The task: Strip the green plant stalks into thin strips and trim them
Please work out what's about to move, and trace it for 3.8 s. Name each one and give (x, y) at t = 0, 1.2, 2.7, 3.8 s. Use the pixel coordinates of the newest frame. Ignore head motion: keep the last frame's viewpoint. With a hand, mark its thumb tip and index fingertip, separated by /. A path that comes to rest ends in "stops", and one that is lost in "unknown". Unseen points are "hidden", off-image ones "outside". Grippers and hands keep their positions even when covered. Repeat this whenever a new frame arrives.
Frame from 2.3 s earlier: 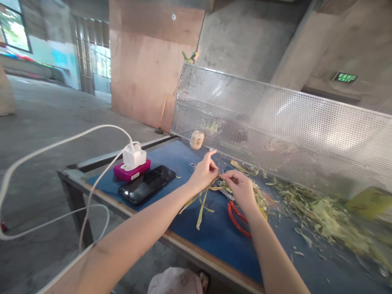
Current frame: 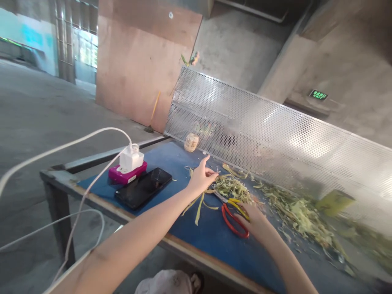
red and yellow handled scissors: (232, 210) (259, 193) (238, 199) (236, 199)
thin green plant strip: (219, 176) (212, 169) (221, 177) (223, 178)
left hand: (218, 175)/(210, 156) (209, 168)/(203, 152) (216, 176)/(216, 158) (219, 179)/(218, 159)
right hand: (238, 213)/(235, 203) (254, 191)/(250, 194) (233, 201)/(239, 199) (231, 200)/(238, 203)

